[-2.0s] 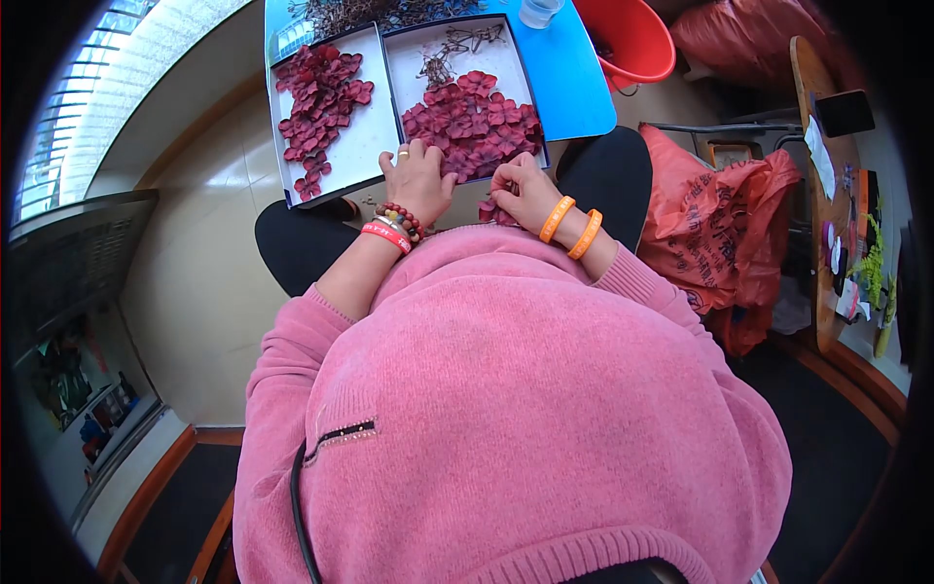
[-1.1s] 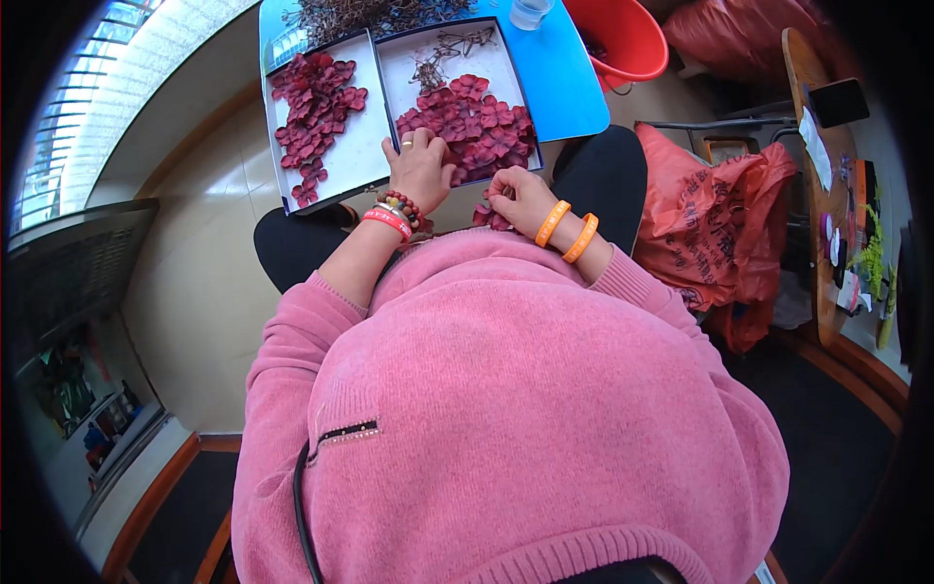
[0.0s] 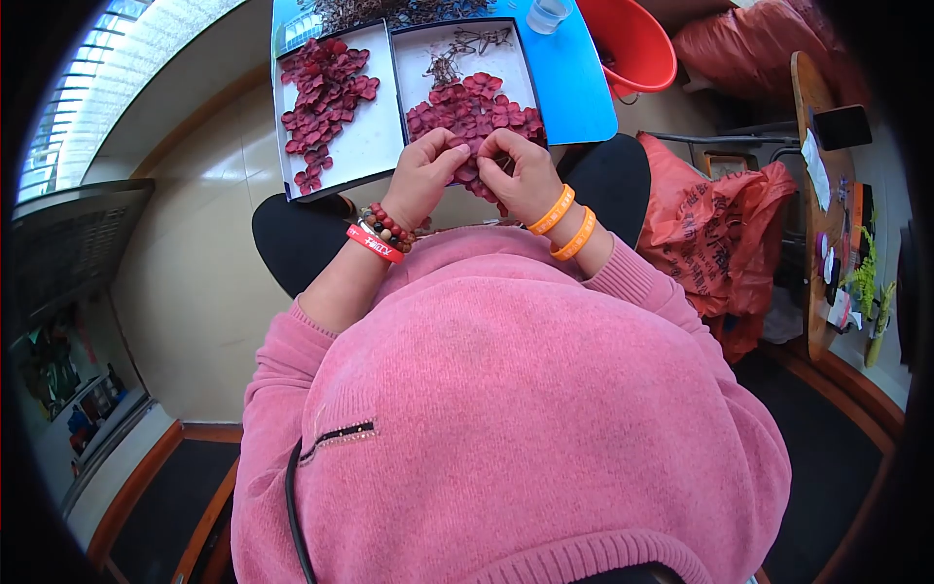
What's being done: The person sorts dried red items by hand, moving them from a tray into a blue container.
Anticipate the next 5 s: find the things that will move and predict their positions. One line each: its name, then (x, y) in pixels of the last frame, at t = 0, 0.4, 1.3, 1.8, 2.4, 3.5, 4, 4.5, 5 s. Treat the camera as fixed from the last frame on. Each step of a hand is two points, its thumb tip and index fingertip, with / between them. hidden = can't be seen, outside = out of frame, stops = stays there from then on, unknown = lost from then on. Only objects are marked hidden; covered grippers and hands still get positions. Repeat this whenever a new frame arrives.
dark red flower sprig: (483, 184) (484, 188) (489, 181) (495, 181) (497, 195) (497, 195) (499, 200) (508, 196) (523, 198)
dark red petal piece: (464, 149) (474, 143) (477, 147) (488, 152) (498, 154) (497, 157) hidden hidden hidden
left hand: (462, 148)/(465, 150) (473, 145)/(467, 141) (474, 146)/(476, 153) (476, 157)/(481, 154) (479, 173)/(494, 160) (479, 183)/(489, 170) (485, 191)/(497, 175) (487, 193)/(499, 161) (494, 195)/(515, 165)
right hand: (482, 162)/(484, 161) (478, 169)/(482, 166) (491, 160)/(493, 155) (498, 159)/(499, 156) (505, 166)/(509, 159) (497, 176)/(503, 169) (505, 179)/(506, 172) (507, 154)/(499, 150) (521, 152)/(513, 153)

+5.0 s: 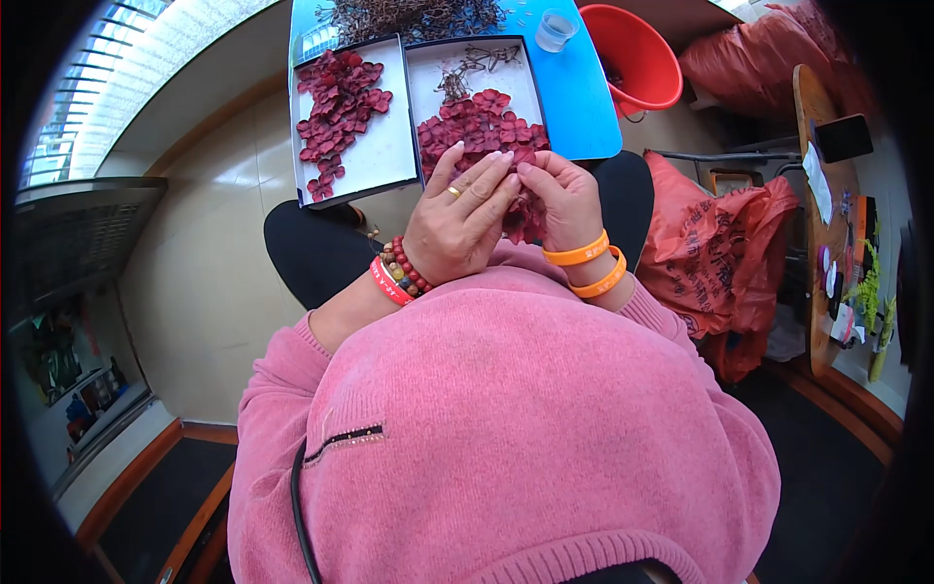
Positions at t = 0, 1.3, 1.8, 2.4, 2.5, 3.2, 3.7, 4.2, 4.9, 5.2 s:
dark red flower sprig: (524, 209) (516, 225) (514, 226) (509, 223) (506, 220) (498, 219) (506, 224) (509, 228) (499, 227) (493, 217)
left hand: (497, 206)/(517, 177) (498, 193)/(502, 182) (493, 199)/(501, 190) (494, 194)/(495, 182) (493, 193)/(490, 178) (485, 193)/(483, 185) (484, 194)/(489, 187) (484, 197)/(486, 191) (488, 193)/(490, 189) (466, 178)/(476, 181)
right hand: (523, 165)/(515, 166) (502, 180)/(501, 194) (504, 187)/(499, 200) (504, 185)/(497, 192) (503, 184)/(496, 187) (499, 181)/(503, 182) (498, 187)/(496, 197) (498, 191)/(496, 198) (495, 191)/(493, 196) (490, 188)/(492, 176)

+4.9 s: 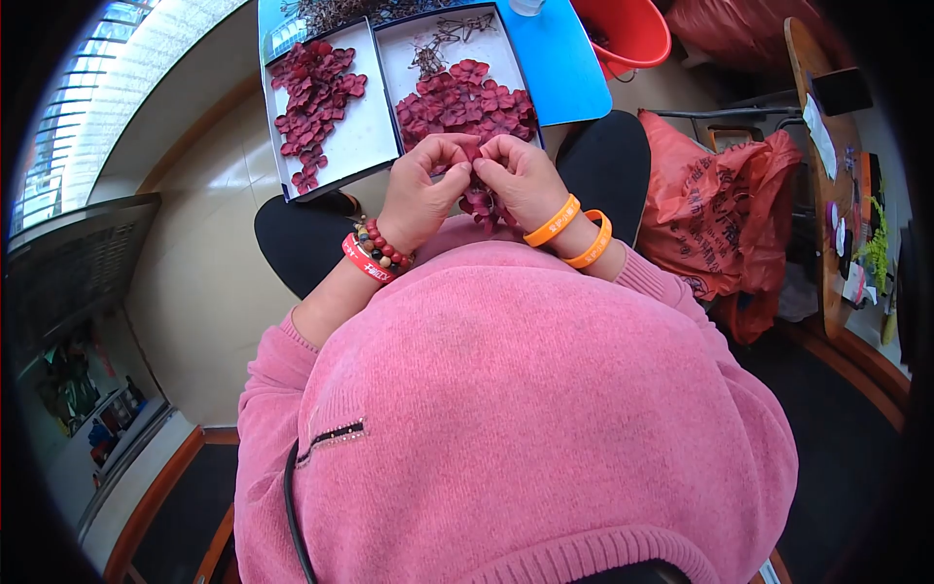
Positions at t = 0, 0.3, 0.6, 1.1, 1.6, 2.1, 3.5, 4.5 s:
dark red flower sprig: (483, 199) (474, 189) (450, 178) (429, 173) (427, 185) (436, 177) (468, 190) (477, 203)
left hand: (467, 164)/(469, 160) (442, 151)/(453, 152) (413, 142)/(434, 142) (419, 159)/(432, 163) (410, 166)/(423, 152) (423, 166)/(431, 163) (446, 144)/(448, 142) (429, 180)/(442, 170)
right hand: (475, 161)/(474, 167) (467, 159)/(469, 146) (461, 164)/(458, 149) (444, 182)/(442, 168) (446, 187)/(443, 176) (451, 201)/(442, 187) (463, 147)/(460, 152) (478, 165)/(479, 162)

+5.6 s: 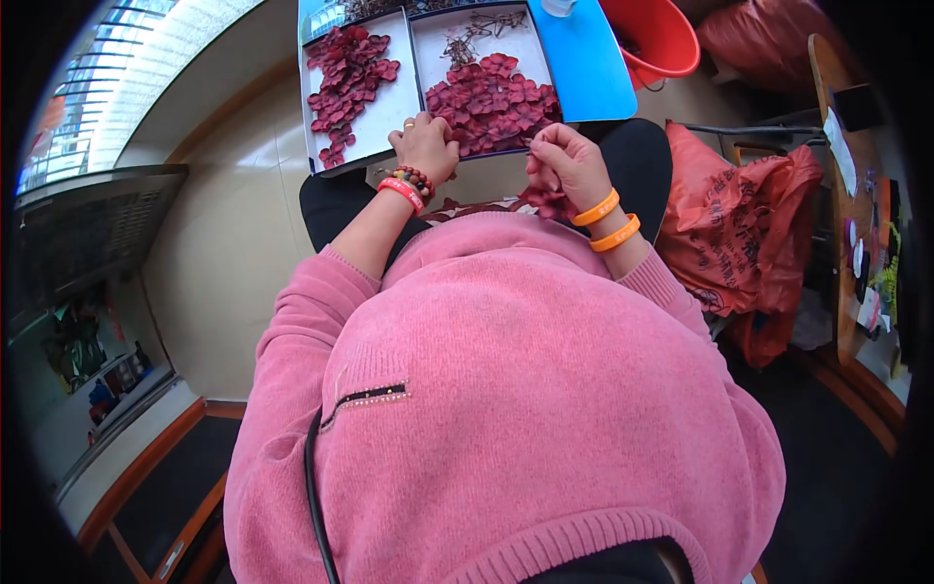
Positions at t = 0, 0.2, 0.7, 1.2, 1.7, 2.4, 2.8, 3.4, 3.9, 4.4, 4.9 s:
dark red flower sprig: (546, 196) (537, 201) (508, 188) (498, 191) (485, 177) (484, 189) (484, 198) (495, 188) (506, 193) (491, 196) (493, 198)
dark red petal piece: hidden (440, 129) (460, 134) (471, 129) (469, 130) (468, 128) (441, 120) (464, 133) (465, 144) (459, 141) (453, 136)
left hand: (452, 146)/(444, 138) (446, 134)/(437, 130) (463, 136)/(454, 133) (465, 139)/(470, 136) (462, 144)/(459, 135) (453, 142)/(458, 137) (429, 130)/(433, 129) (444, 139)/(450, 131) (441, 133)/(447, 127) (454, 136)/(460, 130) (450, 137)/(456, 130)
right hand: (535, 143)/(536, 149) (528, 152)/(528, 155) (477, 141)/(479, 142) (479, 147)/(484, 150) (477, 153)/(479, 146) (480, 149)/(485, 149) (472, 155)/(478, 148) (480, 139)/(487, 141) (492, 131)/(491, 142) (473, 151)/(478, 147) (476, 157)/(478, 153)

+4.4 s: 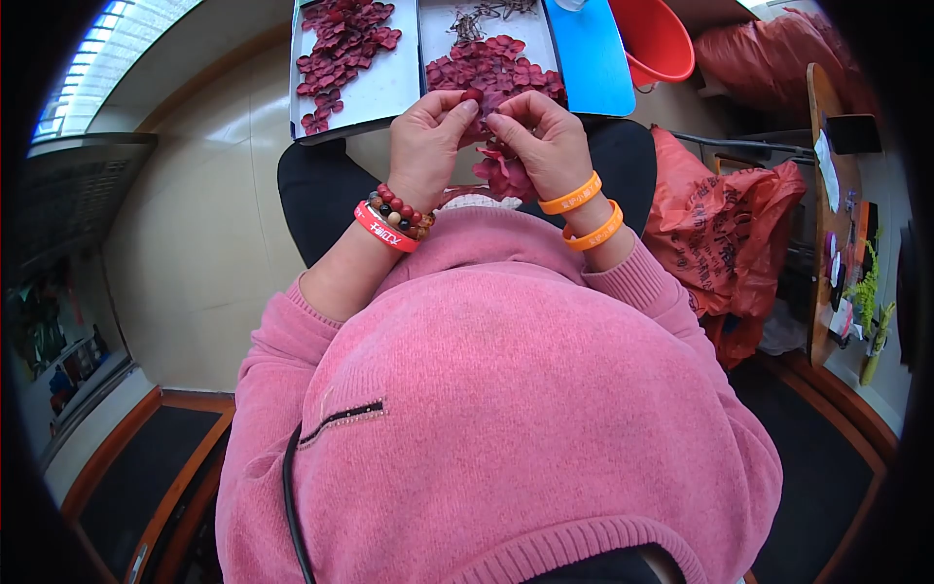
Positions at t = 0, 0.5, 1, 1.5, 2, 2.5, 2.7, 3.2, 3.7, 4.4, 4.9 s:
dark red flower sprig: (505, 169) (506, 172) (504, 166) (499, 171) (509, 165) (520, 153) (520, 155) (513, 156) (500, 172) stops
dark red petal piece: (476, 108) (469, 102) (482, 102) (496, 108) (506, 108) (514, 108) hidden hidden hidden hidden hidden
left hand: (470, 103)/(475, 98) (466, 103)/(471, 97) (475, 106)/(478, 99) (487, 120)/(492, 105) (489, 141)/(502, 117) (493, 159)/(509, 113) (490, 160)/(508, 113) (478, 118)/(479, 97) (477, 120)/(479, 110) (455, 121)/(469, 115) (473, 130)/(472, 118)
right hand: (492, 119)/(496, 116) (493, 126)/(495, 123) (496, 115)/(498, 114) (493, 122)/(497, 121) (498, 119)/(493, 115) (514, 113)/(498, 108) (515, 111)/(504, 106) (508, 112)/(497, 109) (493, 131)/(491, 123) (509, 131)/(495, 120) (503, 133)/(491, 126)

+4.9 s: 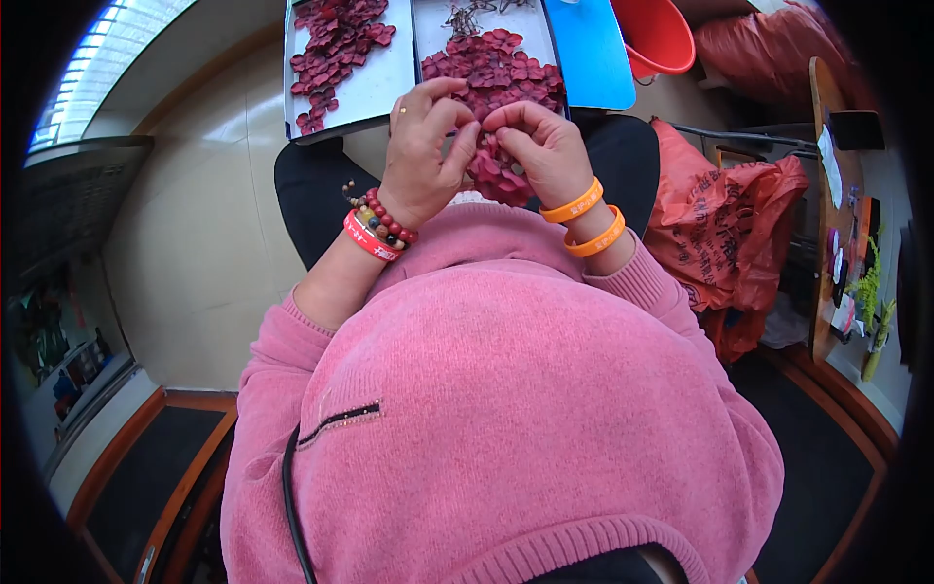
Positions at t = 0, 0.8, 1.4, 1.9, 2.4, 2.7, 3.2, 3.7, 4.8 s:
dark red flower sprig: (498, 168) (502, 183) (503, 184) (487, 153) (495, 157) (491, 157) (510, 177) (511, 172) (529, 179)
dark red petal piece: hidden hidden hidden (464, 99) (479, 102) (487, 101) (506, 115) (507, 129) (516, 126)
left hand: (469, 128)/(468, 116) (466, 138)/(467, 132) (444, 85)/(428, 86) (446, 92)/(453, 89) (471, 104)/(473, 102) (478, 110)/(478, 104) (490, 149)/(505, 133) (495, 143)/(501, 131) (493, 164)/(516, 143)
right hand: (500, 131)/(488, 124) (491, 156)/(491, 159) (496, 162)/(501, 159) (483, 125)/(481, 125) (494, 119)/(500, 119) (497, 119)/(502, 115) (510, 133)/(513, 123) (511, 141)/(522, 142) (526, 134)/(518, 127)

